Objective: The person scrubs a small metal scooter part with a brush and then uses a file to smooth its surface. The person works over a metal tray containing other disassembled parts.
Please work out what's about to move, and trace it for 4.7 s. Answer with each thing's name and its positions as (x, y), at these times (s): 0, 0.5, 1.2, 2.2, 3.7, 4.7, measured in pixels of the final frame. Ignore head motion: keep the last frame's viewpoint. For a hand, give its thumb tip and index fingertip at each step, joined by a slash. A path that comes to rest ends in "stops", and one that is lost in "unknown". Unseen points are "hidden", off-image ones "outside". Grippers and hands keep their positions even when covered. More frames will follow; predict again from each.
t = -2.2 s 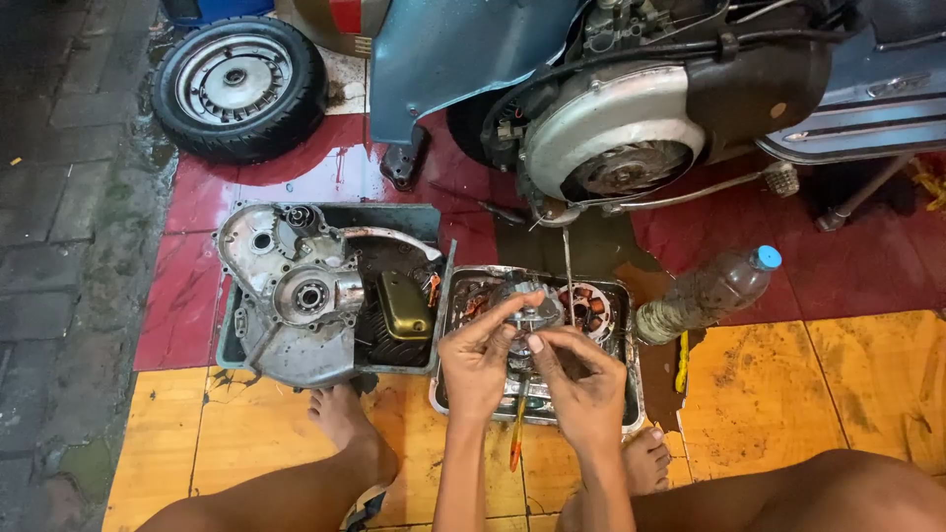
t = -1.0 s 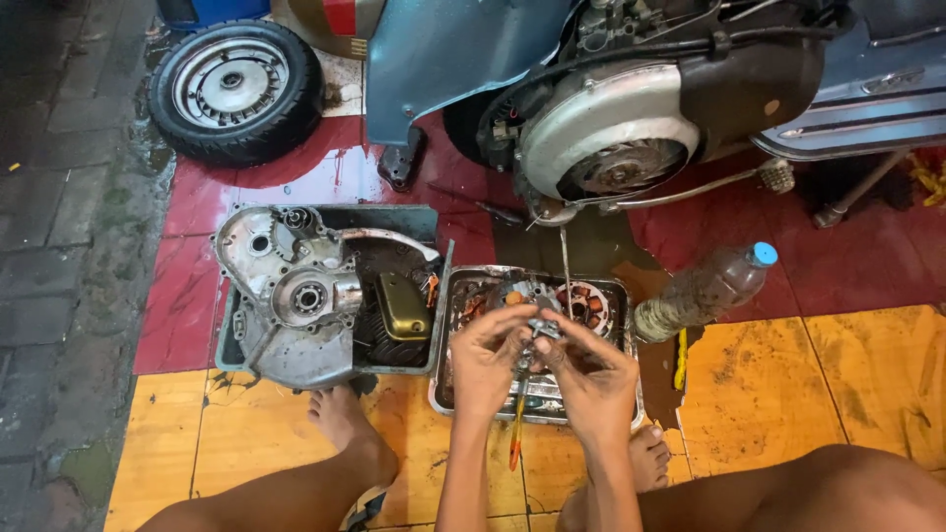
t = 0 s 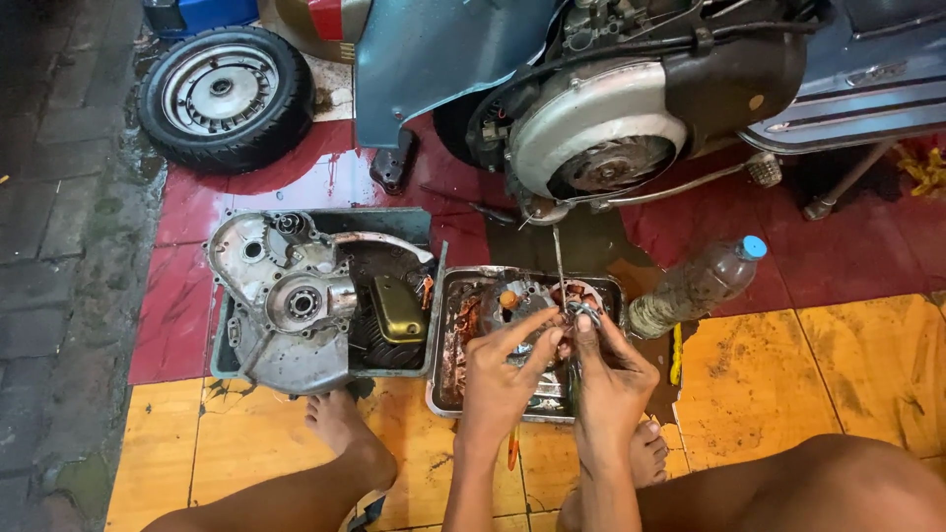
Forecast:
small silver carburetor part with thin rod: (582, 313) (595, 313) (602, 314) (580, 315) (564, 318) (558, 319)
left hand: (558, 339)/(554, 310) (558, 353)/(554, 323) (560, 355)/(556, 326) (546, 344)/(542, 317) (548, 339)/(539, 311) (538, 341)/(531, 315)
right hand: (579, 323)/(599, 309) (603, 326)/(603, 315) (605, 325)/(610, 307) (597, 327)/(579, 323) (572, 333)/(568, 301) (582, 331)/(558, 330)

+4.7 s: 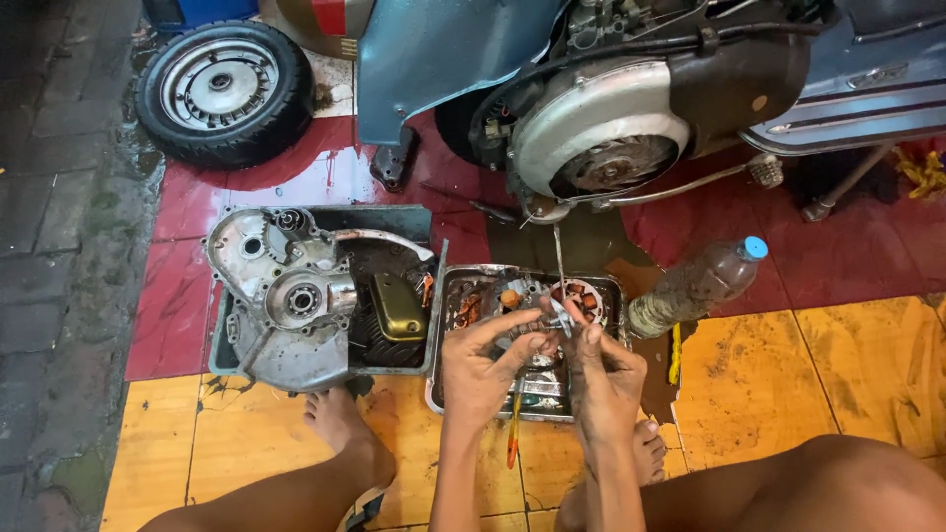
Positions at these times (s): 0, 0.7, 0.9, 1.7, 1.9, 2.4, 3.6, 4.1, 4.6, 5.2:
small silver carburetor part with thin rod: (562, 316) (554, 330) (551, 337) stops
left hand: (541, 338)/(534, 312) (523, 343)/(530, 305) (509, 337)/(517, 278) (555, 373)/(536, 290) (543, 361)/(530, 289) (539, 365)/(531, 292) (545, 366)/(537, 296) (547, 369)/(534, 296) (549, 368)/(536, 305) (548, 358)/(539, 311)
right hand: (585, 329)/(561, 328) (566, 345)/(566, 323) (557, 349)/(550, 308) (552, 365)/(544, 325) (553, 359)/(542, 319) (549, 362)/(548, 314) (554, 367)/(553, 327) (551, 366)/(555, 325) (555, 370)/(553, 331) (546, 361)/(555, 326)

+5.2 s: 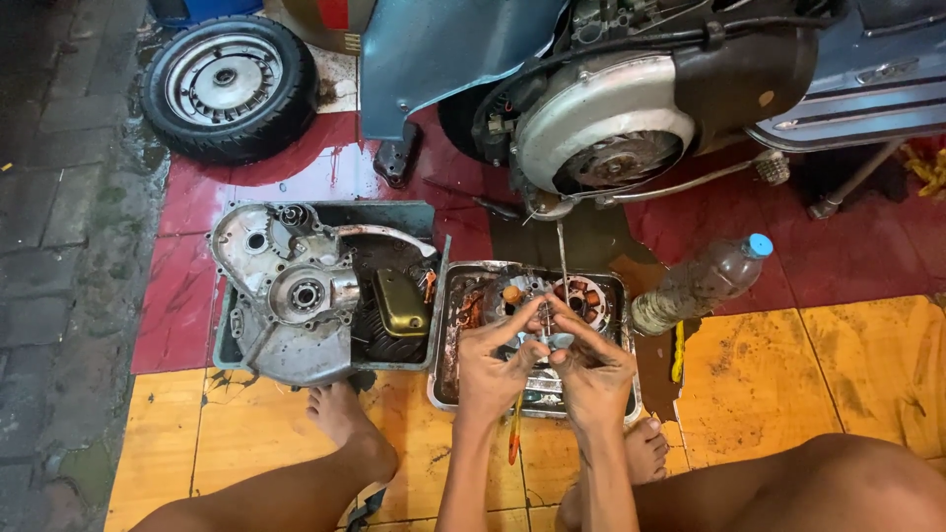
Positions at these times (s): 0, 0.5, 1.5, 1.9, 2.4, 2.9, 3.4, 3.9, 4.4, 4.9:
left hand: (549, 353)/(541, 307) (547, 342)/(543, 309) (529, 336)/(530, 295) (534, 334)/(533, 298) (529, 333)/(531, 306) (527, 328)/(529, 310) (529, 328)/(531, 319) stops
right hand: (548, 356)/(557, 322) (539, 346)/(557, 313) (533, 349)/(542, 306) (541, 349)/(548, 313) (536, 347)/(538, 310) (531, 352)/(539, 322) (529, 354)/(540, 328) (527, 355)/(532, 325) stops

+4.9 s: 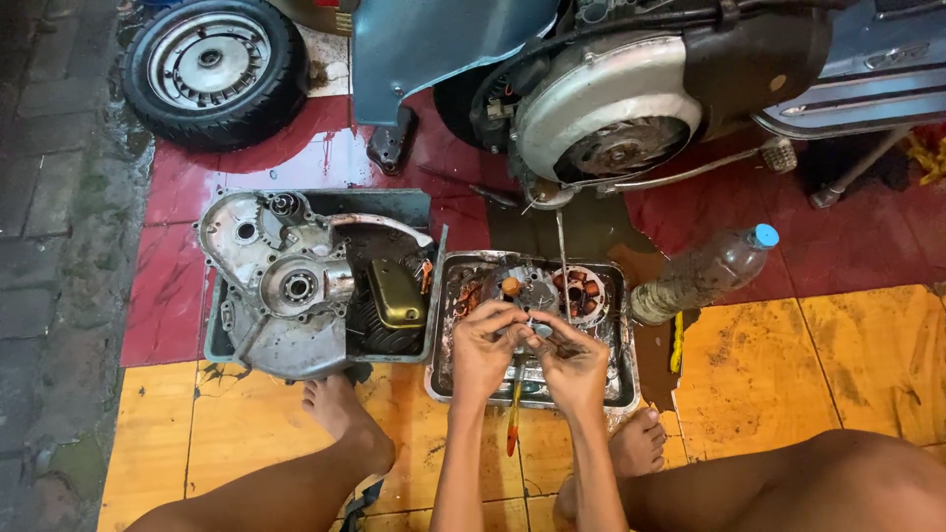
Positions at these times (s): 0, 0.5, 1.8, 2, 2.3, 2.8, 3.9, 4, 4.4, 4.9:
small silver carburetor part with thin rod: (540, 328) (534, 334) (530, 337) (530, 337) (530, 335) (531, 335) (552, 327) (551, 329) (555, 329) (575, 320)
left hand: (531, 324)/(529, 315) (531, 335)/(534, 315) (529, 336)/(533, 316) (523, 331)/(530, 314) (523, 330)/(527, 321) (517, 324)/(518, 322) (537, 324)/(538, 325) (537, 323)/(538, 327) (541, 324)/(539, 325) (515, 310)/(521, 303)
right hand: (530, 345)/(530, 319) (526, 356)/(531, 321) (516, 355)/(524, 317) (513, 354)/(522, 317) (517, 352)/(527, 323) (519, 350)/(528, 325) (539, 339)/(547, 322) (540, 346)/(550, 323) (545, 343)/(553, 319) (567, 330)/(574, 310)

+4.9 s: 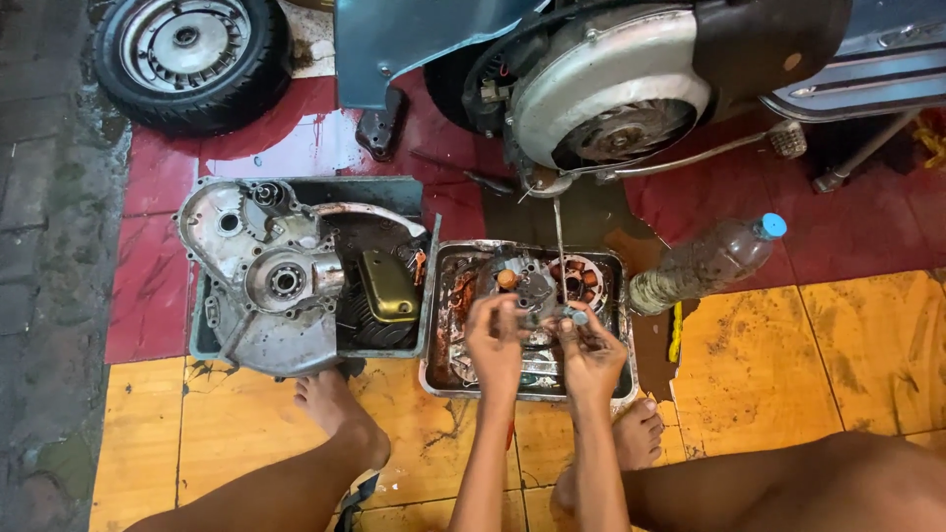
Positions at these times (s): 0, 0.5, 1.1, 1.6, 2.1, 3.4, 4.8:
small silver carburetor part with thin rod: (573, 316) (571, 297) (565, 289) (559, 291) (506, 335) (548, 319) (651, 114)
flat gray metal throttle slide: (532, 290) (532, 290) (522, 286) (514, 296) (476, 351) (512, 322) (516, 141)
small orange cylindrical piece: (507, 278) (507, 278) (501, 285) (489, 308) hidden hidden hidden
left hand: (512, 306)/(518, 299) (519, 294)/(479, 264) (532, 301)/(527, 273) (523, 307)/(509, 287) (497, 354)/(483, 344) (534, 332)/(522, 318) (506, 157)/(514, 149)
right hand: (565, 327)/(573, 306) (566, 304)/(574, 286) (561, 296)/(569, 283) (552, 296)/(560, 279) (498, 345)/(508, 322) (534, 324)/(547, 311) (630, 154)/(627, 108)

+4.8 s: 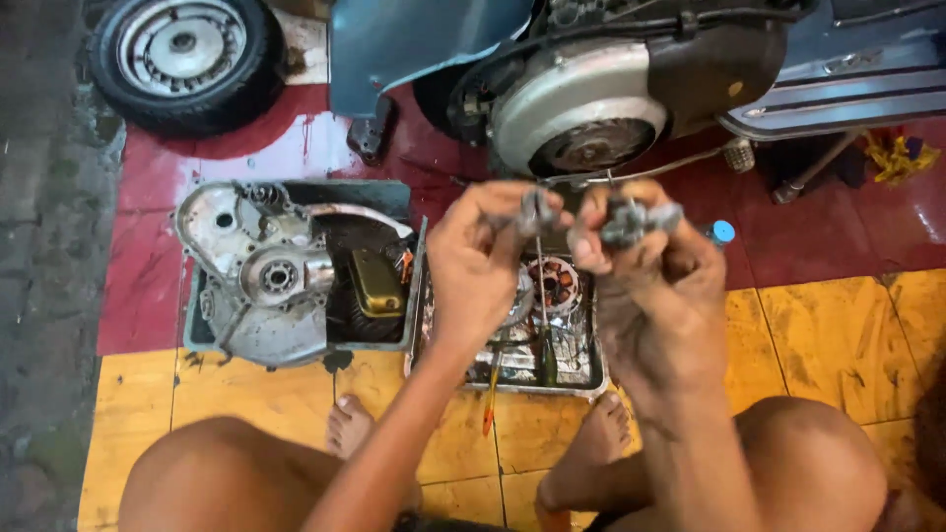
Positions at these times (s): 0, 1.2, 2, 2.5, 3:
small silver carburetor part with thin rod: (633, 222) (625, 471) (634, 476) (608, 475) (580, 473)
flat gray metal throttle slide: (534, 211) (531, 390) (541, 411) (543, 427) (544, 420)
left hand: (524, 221)/(532, 219) (499, 369)/(542, 370) (493, 391)/(544, 386) (498, 416)/(547, 400) (507, 404)/(546, 400)
right hand: (617, 248)/(617, 214) (636, 484)/(610, 445) (675, 487)/(601, 485) unknown

